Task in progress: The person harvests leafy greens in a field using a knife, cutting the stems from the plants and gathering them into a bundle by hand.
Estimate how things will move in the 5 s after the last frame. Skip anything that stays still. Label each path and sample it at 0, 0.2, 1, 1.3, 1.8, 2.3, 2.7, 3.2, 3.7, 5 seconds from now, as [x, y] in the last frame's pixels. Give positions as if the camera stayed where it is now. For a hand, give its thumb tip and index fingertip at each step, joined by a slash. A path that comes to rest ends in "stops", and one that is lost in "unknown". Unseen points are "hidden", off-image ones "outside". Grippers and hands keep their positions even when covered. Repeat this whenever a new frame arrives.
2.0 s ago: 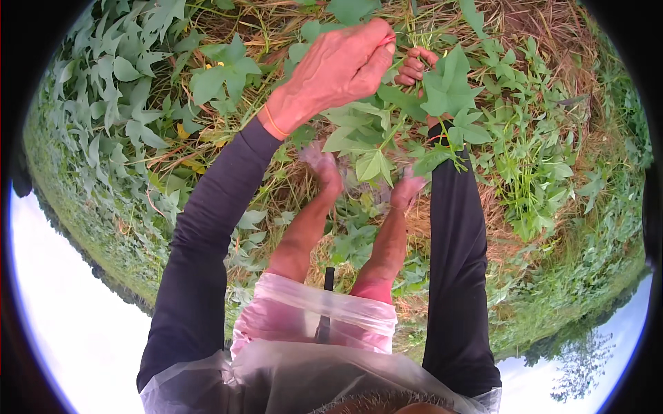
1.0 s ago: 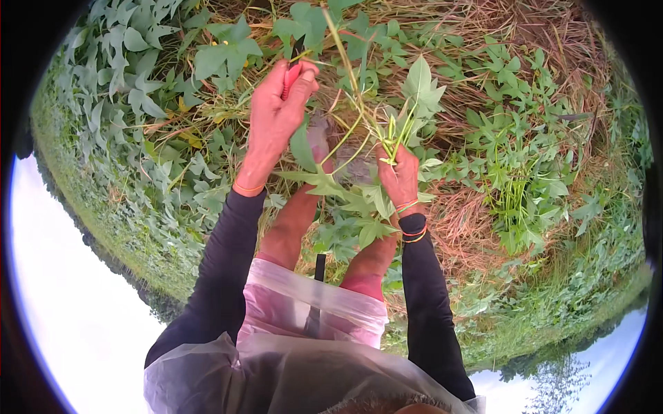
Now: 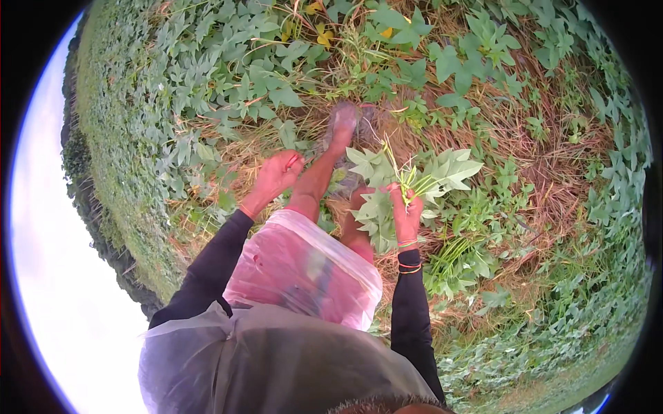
red-handled knife: [349, 132] [333, 145] [245, 123] [224, 119] [227, 103] [238, 86] [258, 124] [303, 147] [279, 143] [283, 113]
bundle of leafy green stems: [399, 191] [360, 183] [319, 154] [306, 160] [292, 155] [298, 149] [322, 127] [311, 94] [298, 106] [297, 87]
left hand: [302, 161]/[299, 162] [337, 164]/[338, 176] [294, 144]/[300, 156] [210, 102]/[218, 101] [213, 96]/[223, 91] [221, 82]/[238, 74] [253, 126]/[268, 137] [303, 146]/[314, 152] [276, 148]/[285, 148] [283, 121]/[278, 119]
right hand: [394, 187]/[390, 189] [343, 199]/[344, 198] [307, 151]/[309, 156] [294, 172]/[300, 183] [294, 149]/[294, 162] [300, 136]/[301, 149] [322, 105]/[324, 117] [294, 83]/[301, 91] [280, 78]/[283, 86] [280, 78]/[283, 87]

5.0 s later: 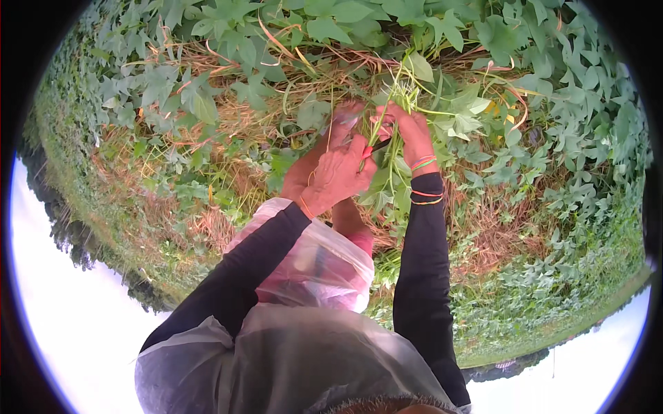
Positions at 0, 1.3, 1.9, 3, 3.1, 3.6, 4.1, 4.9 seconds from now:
red-handled knife: [371, 149] [188, 12] hidden hidden hidden [283, 106] [322, 158] [306, 143]
bundle of leafy green stems: [404, 135] [380, 214] [370, 195] [341, 85] [345, 95] [357, 123] [351, 218] [339, 153]
left hand: [367, 159]/[360, 151] [204, 12]/[194, 7] [245, 41]/[256, 45] [323, 4]/[317, 10] [319, 3]/[315, 7] [300, 65]/[306, 74] [327, 129]/[334, 132] [319, 145]/[309, 138]
right hand: [392, 103]/[382, 108] [361, 225]/[355, 228] [365, 168]/[359, 177] [380, 40]/[377, 51] [379, 51]/[377, 63] [392, 97]/[392, 115] [373, 195]/[375, 211] [326, 139]/[317, 130]

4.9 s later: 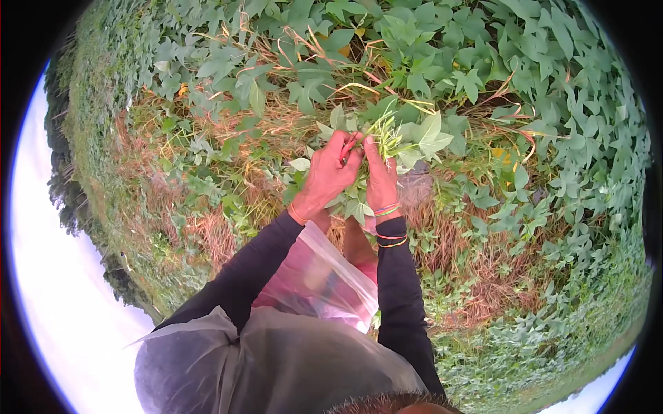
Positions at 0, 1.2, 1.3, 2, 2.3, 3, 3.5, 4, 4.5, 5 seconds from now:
red-handled knife: [348, 148] [366, 78] [392, 87] [287, 9] [312, 74] [400, 41] [388, 50] [374, 60] [360, 71] [367, 110]
bundle of leafy green stems: [378, 160] [392, 170] [399, 98] [384, 119] [347, 62] [372, 108] [377, 111] [378, 108] [395, 142] [428, 243]
left hand: [359, 152]/[351, 144] [377, 83]/[381, 88] [403, 92]/[404, 88] [297, 8]/[318, 12] [318, 71]/[334, 77] [400, 42]/[390, 41] [390, 58]/[383, 57] [403, 48]/[395, 43] [370, 69]/[366, 76] [376, 113]/[376, 115]
right hand: [371, 143]/[362, 137] [405, 148]/[394, 152] [408, 84]/[392, 87] [407, 71]/[396, 78] [399, 43]/[392, 44] [415, 65]/[416, 69] [417, 69]/[417, 72] [418, 67]/[419, 73] [382, 126]/[382, 129] [425, 223]/[430, 224]

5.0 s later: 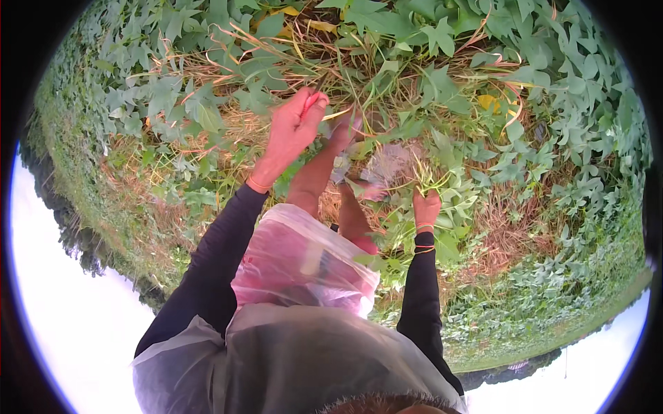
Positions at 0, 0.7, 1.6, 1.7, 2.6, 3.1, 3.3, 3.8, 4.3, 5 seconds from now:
red-handled knife: [311, 101] [343, 177] [362, 205] [356, 202] [257, 6] [317, 73] [283, 13] [301, 74] [319, 133] [282, 141]
bundle of leafy green stems: [423, 207] [389, 212] [372, 191] [364, 189] [334, 157] [315, 63] [324, 79] [334, 92] [340, 184] [376, 209]
left hand: [321, 101]/[324, 102] [346, 190]/[342, 182] [356, 210]/[363, 199] [352, 207]/[355, 198] outside [313, 84]/[312, 77] [285, 16]/[286, 17] [294, 20]/[291, 24] [336, 121]/[339, 135] [296, 140]/[292, 144]
right hand: [415, 187]/[421, 186] [412, 195]/[394, 199] [397, 176]/[385, 173] [395, 179]/[385, 176] [345, 131]/[332, 141] [322, 39]/[316, 50] [354, 33]/[349, 43] [371, 54]/[366, 65] [354, 174]/[351, 188] [394, 187]/[385, 178]

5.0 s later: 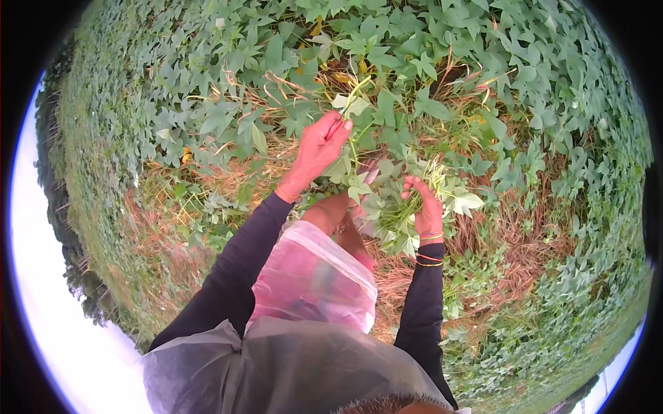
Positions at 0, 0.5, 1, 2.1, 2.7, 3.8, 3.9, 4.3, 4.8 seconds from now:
red-handled knife: [336, 127] [354, 151] [251, 99] [315, 221] [338, 191] [194, 72] [212, 83] [255, 180] [265, 200]
bundle of leafy green stems: [406, 205] [358, 168] [346, 154] [350, 141] [360, 204] [324, 222] [329, 220] [325, 145] [273, 141]
left hand: [347, 123]/[342, 132] [357, 157]/[342, 154] [254, 86]/[260, 90] [307, 224]/[311, 215] [335, 205]/[335, 195] [195, 64]/[201, 65] [215, 64]/[224, 75] [253, 185]/[260, 176] [264, 206]/[270, 194]
right hand: [419, 180]/[410, 178] [373, 139]/[359, 136] [364, 151]/[358, 158] [329, 138]/[330, 148] [358, 177]/[353, 186] [311, 237]/[309, 244] [312, 235]/[311, 245] [316, 142]/[317, 150] [270, 111]/[264, 122]

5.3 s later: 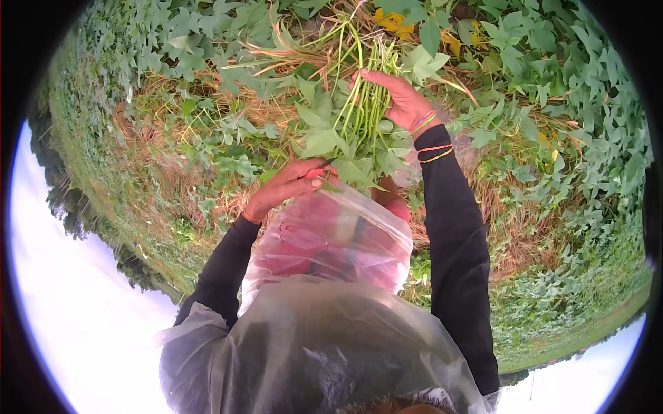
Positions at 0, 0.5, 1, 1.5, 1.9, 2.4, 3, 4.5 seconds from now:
red-handled knife: [318, 171] [368, 123] [331, 98] [336, 93] [346, 82] [355, 71] [431, 36] hidden
bundle of leafy green stems: [365, 114] [371, 134] [372, 123] [366, 98] [363, 96] [388, 99] [496, 170] [523, 136]
left hand: [325, 186]/[332, 182] [368, 130]/[369, 113] [342, 98]/[333, 98] [331, 100]/[332, 87] [335, 70]/[333, 73] [353, 71]/[354, 82] [449, 27]/[443, 32] [585, 64]/[575, 59]
right hand: [368, 72]/[356, 77] [375, 93]/[363, 95] [383, 99]/[367, 99] [389, 66]/[374, 64] [389, 73]/[372, 67] [391, 93]/[368, 82] [512, 188]/[503, 173] [561, 143]/[555, 142]

